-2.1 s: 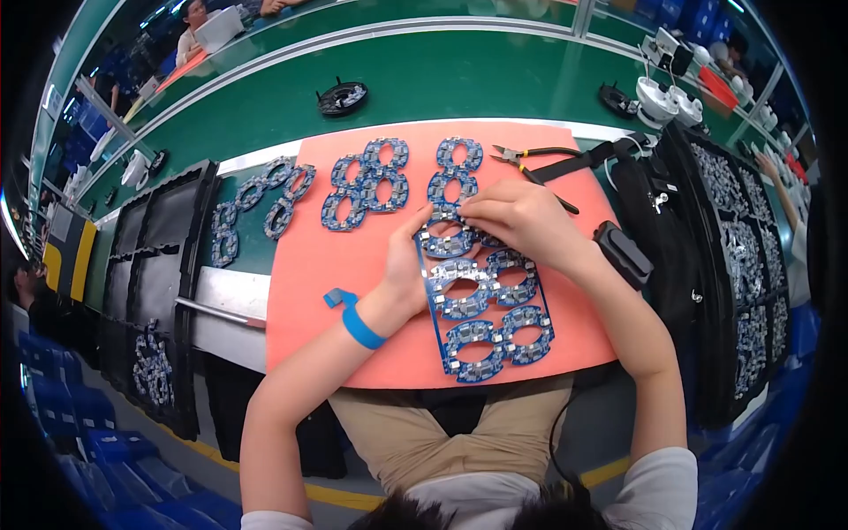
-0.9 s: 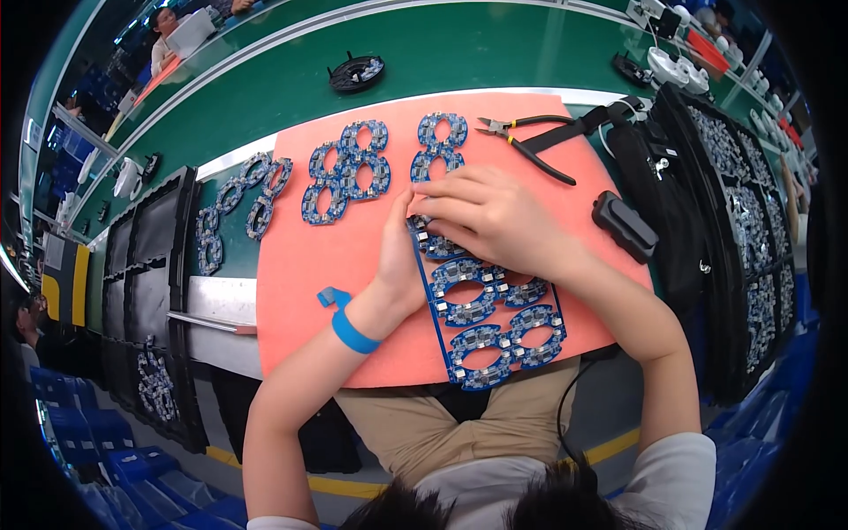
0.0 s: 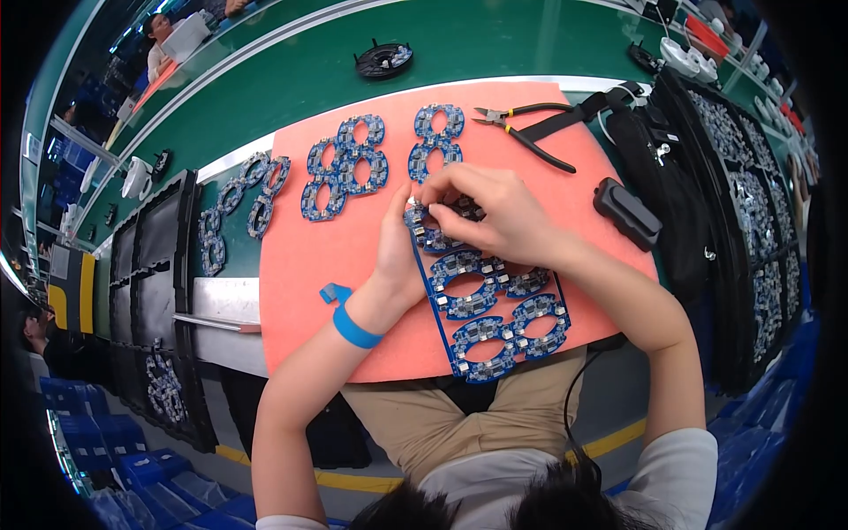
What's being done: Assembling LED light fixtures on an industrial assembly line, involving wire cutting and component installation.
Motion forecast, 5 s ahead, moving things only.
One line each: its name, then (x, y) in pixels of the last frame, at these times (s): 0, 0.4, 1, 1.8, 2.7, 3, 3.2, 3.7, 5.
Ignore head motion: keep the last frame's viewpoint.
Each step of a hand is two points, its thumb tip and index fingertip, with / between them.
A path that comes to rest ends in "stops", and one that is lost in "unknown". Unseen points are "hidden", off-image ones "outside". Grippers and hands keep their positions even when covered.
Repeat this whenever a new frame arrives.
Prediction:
blue panel of ring-shaped circuit boards: (488, 285) (488, 282) (488, 280) (489, 278) (491, 275) (492, 275) (490, 275) (489, 274) (475, 258)
left hand: (401, 181)/(456, 183) (407, 179)/(460, 185) (417, 177)/(468, 180) (411, 179)/(466, 178) (418, 174)/(481, 179) (415, 178)/(471, 178) (410, 179)/(462, 177) (411, 179)/(466, 182) (400, 178)/(448, 163)
right hand: (435, 224)/(434, 205) (453, 232)/(451, 217) (467, 216)/(464, 195) (478, 212)/(473, 197) (509, 192)/(504, 179) (491, 192)/(490, 177) (472, 207)/(466, 186) (515, 212)/(509, 200) (508, 185)/(503, 169)

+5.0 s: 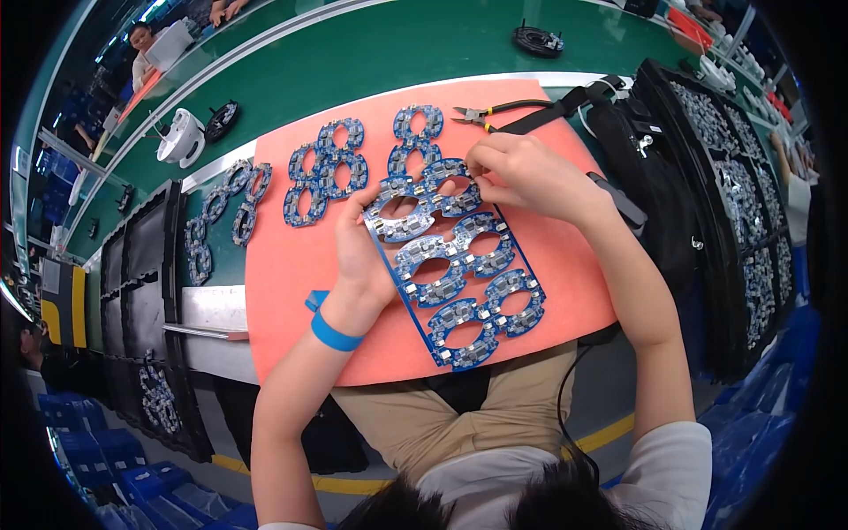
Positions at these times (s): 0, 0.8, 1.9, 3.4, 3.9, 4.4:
blue panel of ring-shaped circuit boards: (456, 258) (422, 243) (418, 237) (421, 243) (424, 241) (428, 242)
left hand: (377, 182)/(426, 166) (335, 173)/(379, 163) (340, 181)/(387, 158) (352, 179)/(384, 164) (353, 174)/(415, 164) (362, 177)/(425, 168)
right hand: (487, 185)/(481, 170) (479, 209)/(469, 200) (467, 220)/(471, 204) (437, 236)/(421, 222) (409, 243)/(400, 226) (409, 252)/(399, 240)

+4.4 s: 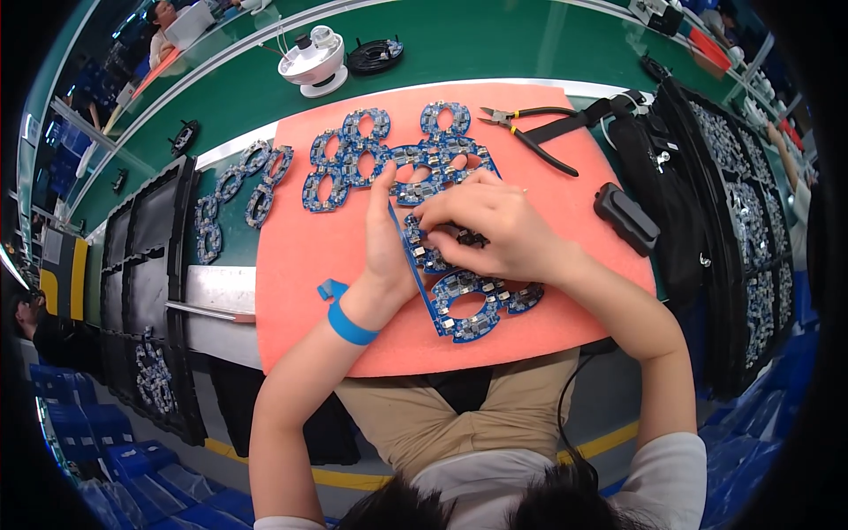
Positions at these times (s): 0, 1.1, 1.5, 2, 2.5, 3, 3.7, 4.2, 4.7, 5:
blue panel of ring-shaped circuit boards: (454, 235) (451, 234) (445, 227) (443, 223) (445, 224) (446, 225) (444, 224) (443, 222) (416, 206) (410, 204)
left hand: (392, 165)/(456, 160) (375, 162)/(441, 153) (375, 160)/(442, 147) (370, 159)/(430, 145) (367, 158)/(428, 145) (367, 160)/(424, 146) (362, 157)/(417, 142) (363, 159)/(418, 141) (333, 155)/(380, 124) (330, 157)/(373, 128)
right hand: (437, 244)/(428, 230) (441, 244)/(444, 232) (459, 236)/(455, 223) (462, 231)/(456, 217) (459, 230)/(458, 218) (468, 225)/(465, 214) (471, 225)/(466, 209) (490, 216)/(481, 209) (493, 233)/(481, 222) (491, 228)/(479, 219)

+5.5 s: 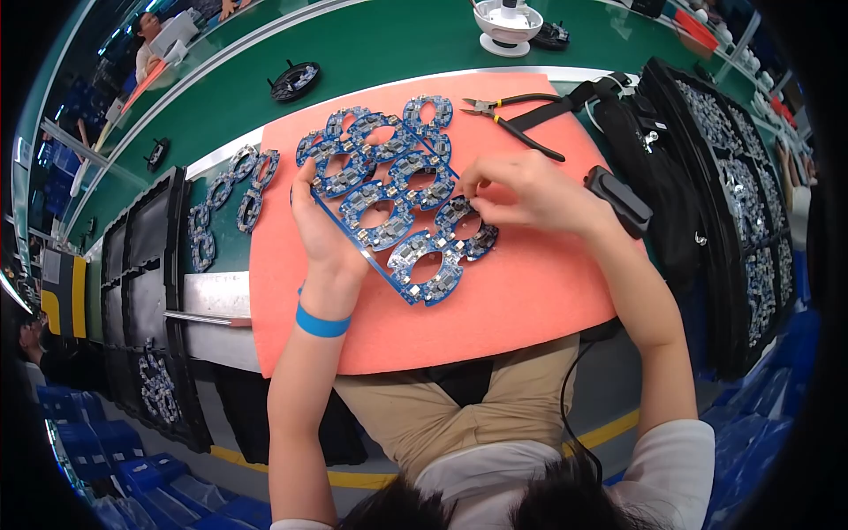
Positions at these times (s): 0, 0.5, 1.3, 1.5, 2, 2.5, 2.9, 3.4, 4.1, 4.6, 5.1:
white fixture housing with wires: (507, 25) (507, 25) (507, 25) (507, 25) (507, 25) (507, 25) (507, 25) (507, 25) (619, 29) (619, 42) (506, 41)
left hand: (316, 157)/(359, 125) (317, 156)/(367, 126) (297, 159)/(345, 129) (301, 160)/(347, 128) (305, 158)/(350, 130) (307, 159)/(353, 127) (306, 158)/(353, 127) (303, 163)/(339, 135) (312, 160)/(358, 124) (314, 157)/(368, 127) (314, 161)/(360, 128)
right hand: (481, 209)/(468, 195) (495, 216)/(485, 197) (483, 223)/(472, 207) (481, 234)/(465, 223) (458, 239)/(443, 225) (434, 256)/(420, 240) (421, 279)/(408, 267) (420, 295)/(413, 285) (607, 43)/(613, 33) (623, 34)/(621, 30) (544, 57)/(540, 48)

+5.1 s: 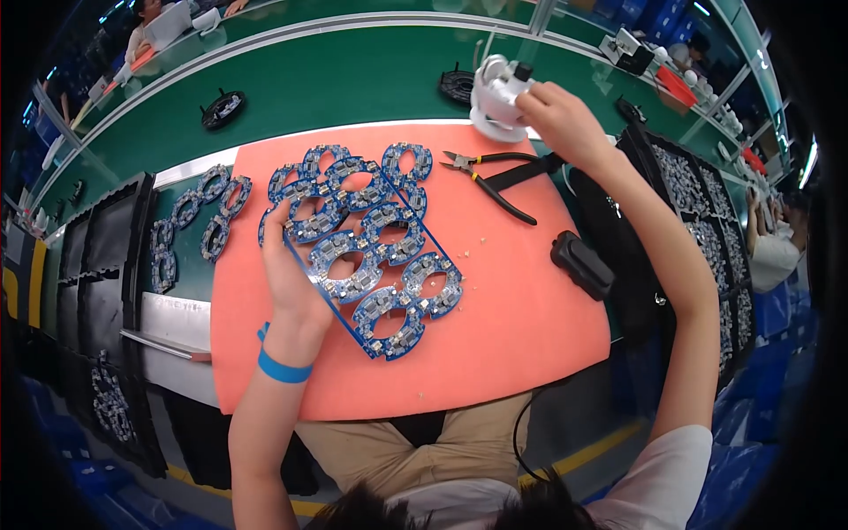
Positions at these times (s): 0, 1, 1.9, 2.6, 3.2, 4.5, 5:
white fixture housing with wires: (501, 98) (491, 82) (495, 91) (549, 179) (552, 194) stops
right hand: (533, 117)/(531, 108) (462, 162)/(463, 141) (497, 100)/(519, 80) (555, 208)/(573, 189) (437, 310)/(428, 300) (422, 335)/(410, 326) (421, 314)/(411, 304)

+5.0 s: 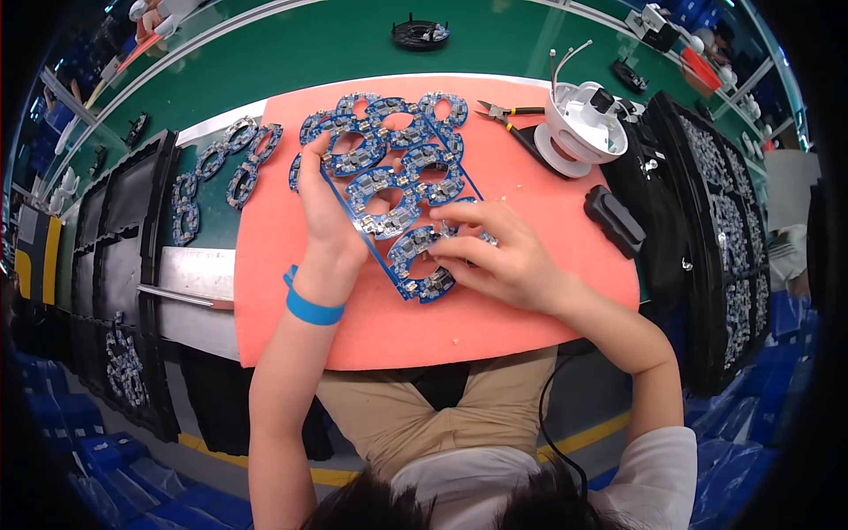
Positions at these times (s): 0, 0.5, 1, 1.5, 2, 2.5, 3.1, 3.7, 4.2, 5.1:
blue panel of ring-shaped circuit boards: (408, 191) (396, 175) (417, 144) (412, 173) (440, 102) (430, 80) (409, 68) (430, 70) (311, 95) (146, 269)
left hand: (327, 134)/(376, 112) (299, 133)/(350, 103) (317, 134)/(360, 111) (353, 139)/(392, 135) (405, 138)/(420, 126) (399, 127)/(410, 112) (459, 177)/(457, 149) (452, 181)/(464, 163) (478, 215)/(465, 216) (486, 223)/(469, 223)
right hand: (452, 258)/(443, 245) (498, 212)/(494, 195) (524, 155)/(504, 148) (528, 205)/(522, 193) (555, 124)/(535, 117) (542, 65)/(515, 85) (520, 97)/(497, 93) (537, 99)/(514, 98) (447, 45)/(423, 72) (164, 244)/(186, 236)

